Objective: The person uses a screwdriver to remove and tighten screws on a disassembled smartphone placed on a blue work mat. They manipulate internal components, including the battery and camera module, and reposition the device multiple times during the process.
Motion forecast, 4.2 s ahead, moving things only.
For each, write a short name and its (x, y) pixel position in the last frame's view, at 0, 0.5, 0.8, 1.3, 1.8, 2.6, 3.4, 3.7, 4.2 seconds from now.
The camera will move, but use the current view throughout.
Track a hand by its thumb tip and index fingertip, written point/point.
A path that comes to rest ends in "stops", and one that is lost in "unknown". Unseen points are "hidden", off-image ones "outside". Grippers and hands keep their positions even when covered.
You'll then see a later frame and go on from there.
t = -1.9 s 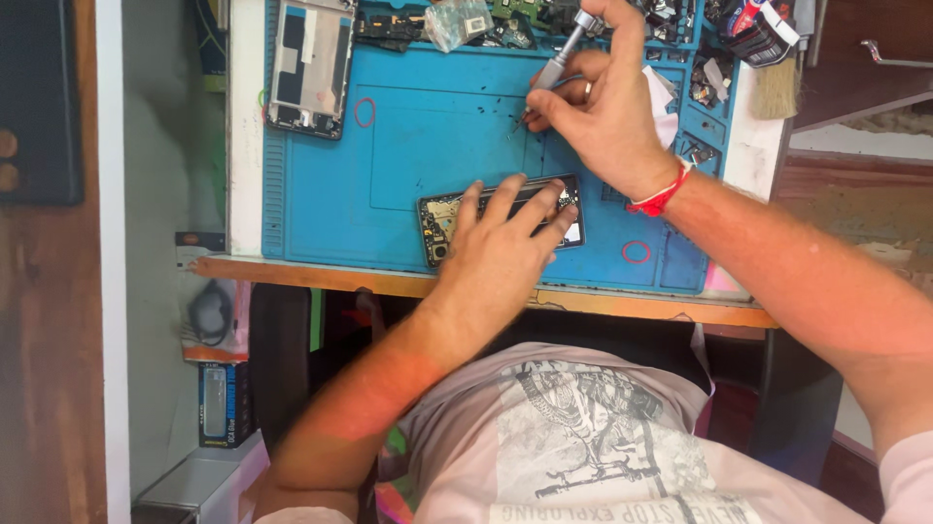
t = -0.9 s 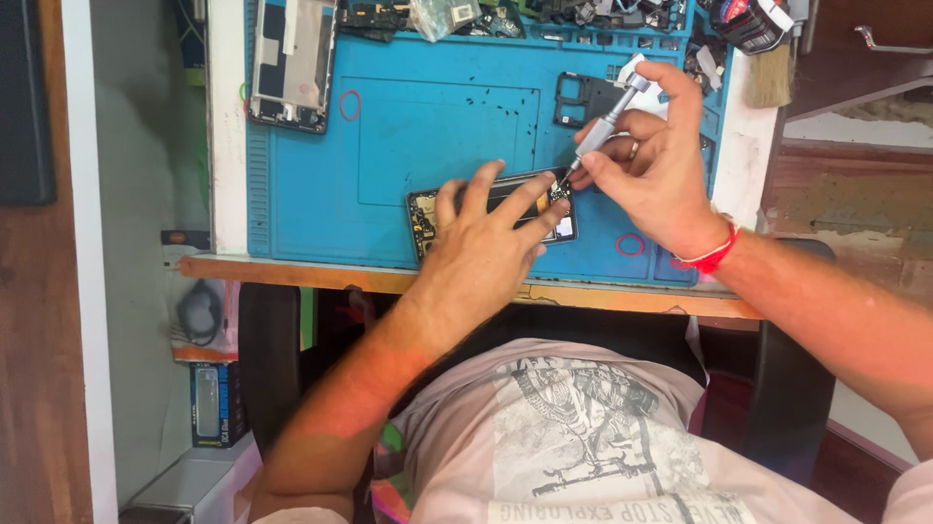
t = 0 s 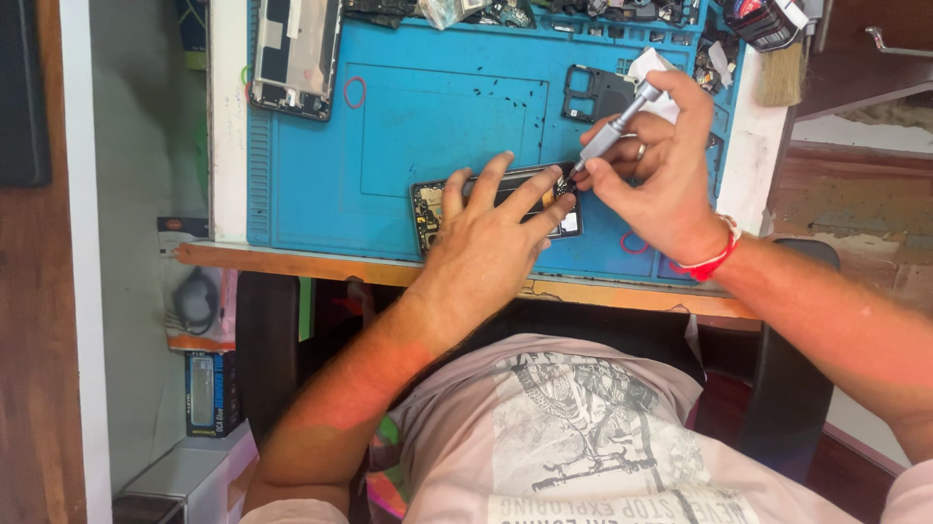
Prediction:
silver precision screwdriver: (609, 132) (591, 170) (573, 183) (577, 177) stops
right hand: (596, 165)/(652, 89) (585, 191)/(624, 138) (586, 190)/(586, 171) (572, 191)/(590, 156) (573, 193)/(596, 156) (569, 194)/(589, 160) (578, 188)/(591, 160) (585, 187)/(595, 165) (590, 185)/(599, 163)

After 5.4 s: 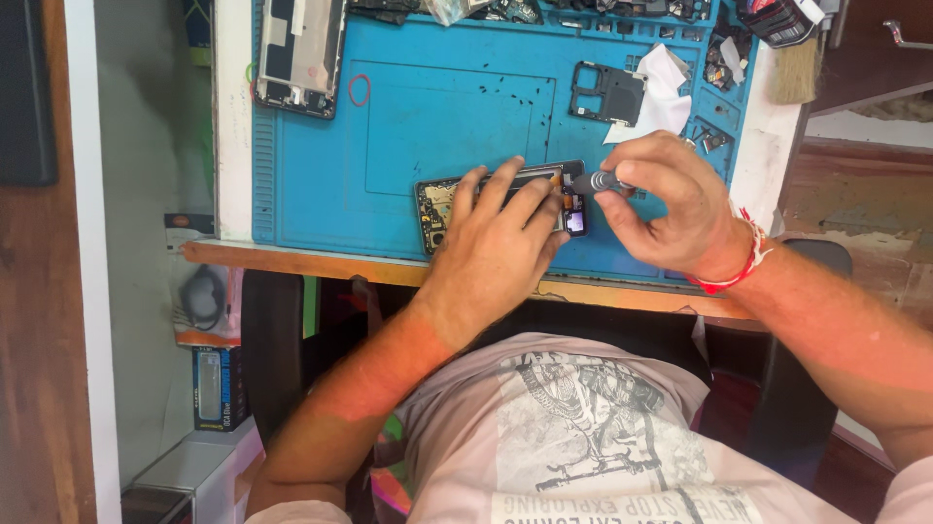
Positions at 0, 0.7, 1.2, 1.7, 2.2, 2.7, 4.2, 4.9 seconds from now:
silver precision screwdriver: (602, 180) (676, 85) (615, 63) (600, 81) (616, 81) (617, 106) (619, 108) (615, 118)
left hand: (561, 240)/(555, 202) (564, 242)/(565, 174) (558, 221)/(572, 164) (560, 222)/(567, 175) (559, 216)/(557, 180) (559, 216)/(558, 181) (477, 169)/(471, 188) (412, 143)/(429, 165)
right hand: (600, 190)/(622, 162) (651, 115)/(741, 27) (597, 103)/(675, 14) (578, 124)/(647, 33) (592, 122)/(664, 31) (599, 142)/(658, 49) (598, 146)/(662, 58) (592, 156)/(658, 76)

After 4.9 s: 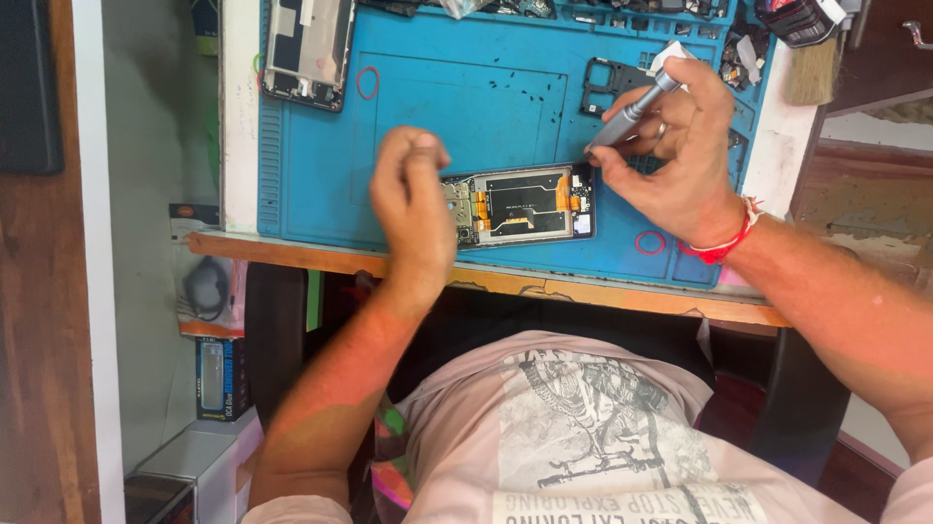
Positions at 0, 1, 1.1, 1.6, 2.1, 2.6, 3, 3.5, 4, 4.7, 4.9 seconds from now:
silver precision screwdriver: (627, 116) (631, 115) (631, 114) (628, 121) (588, 177) (594, 167) (592, 164) (595, 161) (598, 163) (595, 159) (606, 139)
left hand: (420, 139)/(436, 162) (577, 223)/(578, 171) (576, 220)/(577, 173) (541, 184)/(526, 196) (286, 81)/(327, 108) (345, 80)/(367, 104) (365, 85)/(380, 105) (369, 88)/(382, 109) (372, 88)/(383, 108) (487, 147)/(479, 139) (562, 251)/(566, 175)
right hand: (602, 155)/(672, 74) (605, 152)/(677, 73) (605, 154)/(677, 72) (602, 159)/(669, 79) (594, 188)/(598, 177) (594, 177)/(606, 154) (585, 183)/(606, 146) (585, 178)/(610, 141) (584, 182)/(615, 146) (586, 172)/(607, 135) (586, 169)/(617, 105)

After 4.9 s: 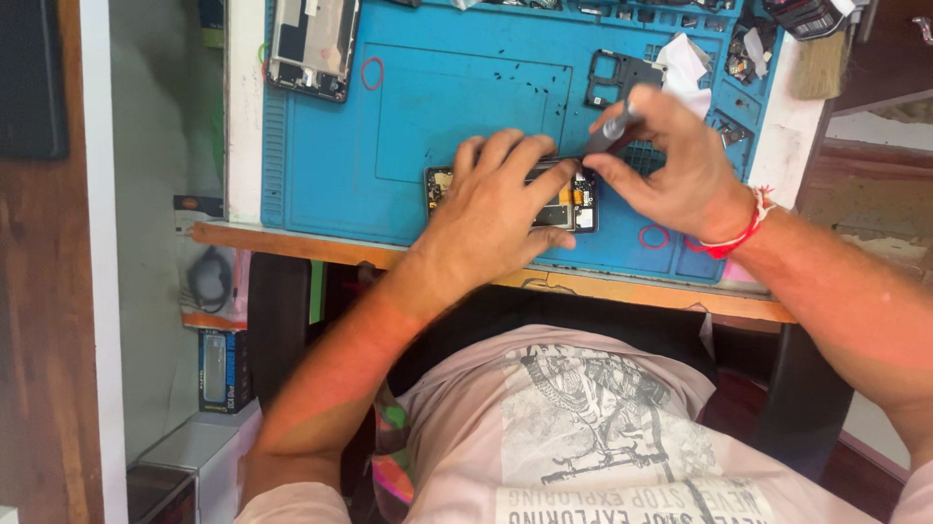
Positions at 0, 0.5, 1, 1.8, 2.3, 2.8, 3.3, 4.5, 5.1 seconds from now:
silver precision screwdriver: (614, 128) (613, 47) (619, 47) (648, 84) (649, 88) (648, 88) (649, 96) (616, 147) (626, 138)
right hand: (593, 159)/(625, 93) (596, 87)/outside (600, 88)/outside (629, 124)/(700, 35) (629, 127)/(696, 39) (630, 125)/(697, 37) (630, 133)/(698, 53) (616, 157)/(628, 136) (613, 153)/(640, 117)

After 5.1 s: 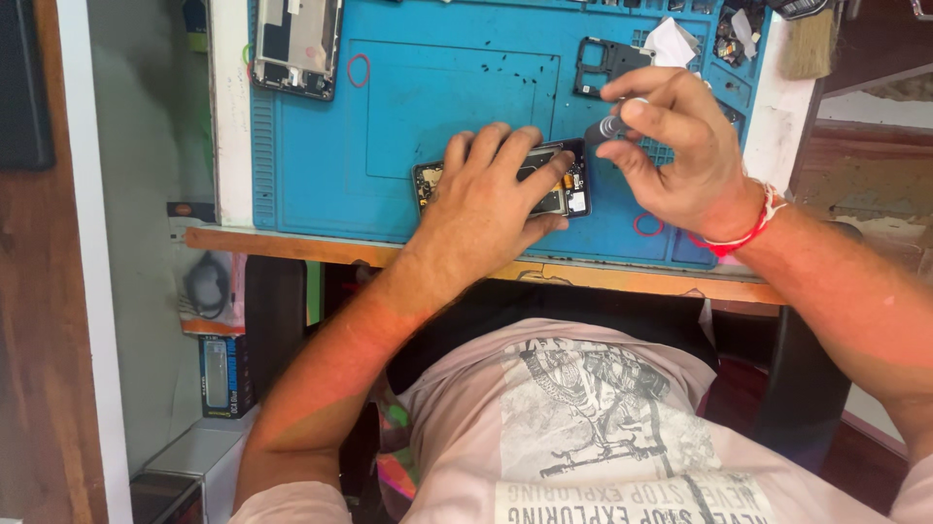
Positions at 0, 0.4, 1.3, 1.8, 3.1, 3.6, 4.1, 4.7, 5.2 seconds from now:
silver precision screwdriver: (611, 128) (609, 127) (611, 18) (607, 36) (627, 143) (626, 145) (625, 145) (625, 150) (601, 215)
right hand: (600, 145)/(623, 107) (611, 131)/(623, 106) (599, 53)/outside (587, 75)/outside (609, 183)/(659, 89) (611, 181)/(661, 87) (612, 179)/(658, 82) (611, 187)/(662, 99) (618, 214)/(607, 220)

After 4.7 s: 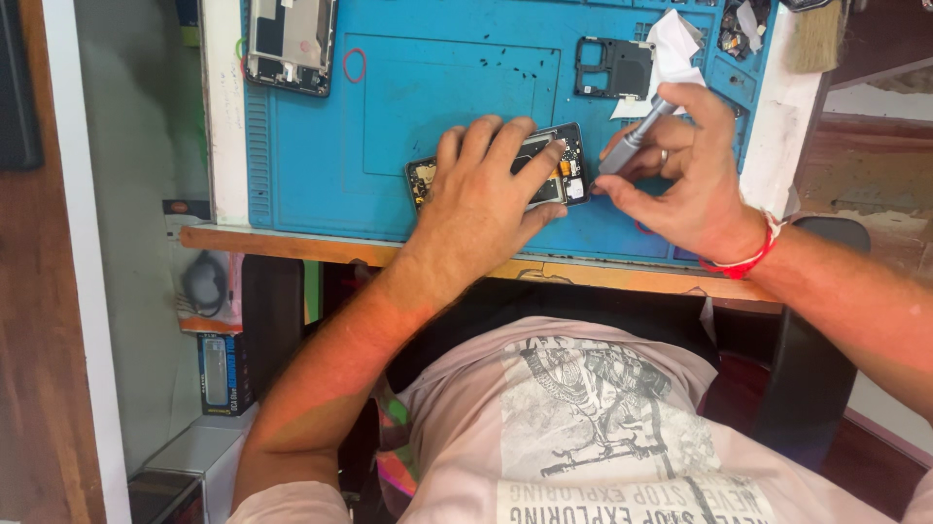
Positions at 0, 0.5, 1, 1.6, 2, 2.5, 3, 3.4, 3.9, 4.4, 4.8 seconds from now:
silver precision screwdriver: (627, 146) (602, 213) (613, 198) (616, 189) (612, 185) (614, 187) (617, 183) (621, 154) (657, 13) (600, 2) (621, 6)
left hand: (559, 216)/(558, 144) (558, 214)/(560, 145) (559, 216)/(559, 146) (560, 215)/(559, 145) (558, 214)/(557, 144) (558, 214)/(557, 144) (558, 214)/(555, 145) (559, 216)/(540, 153) (559, 217)/(538, 158) stops
right hand: (612, 184)/(665, 93) (619, 212)/(608, 219) (615, 198)/(625, 190) (615, 199)/(633, 176) (612, 204)/(632, 167) (608, 208)/(635, 172) (605, 200)/(638, 156) (605, 186)/(659, 106) (642, 49)/outside (592, 30)/(611, 13) (607, 37)/outside

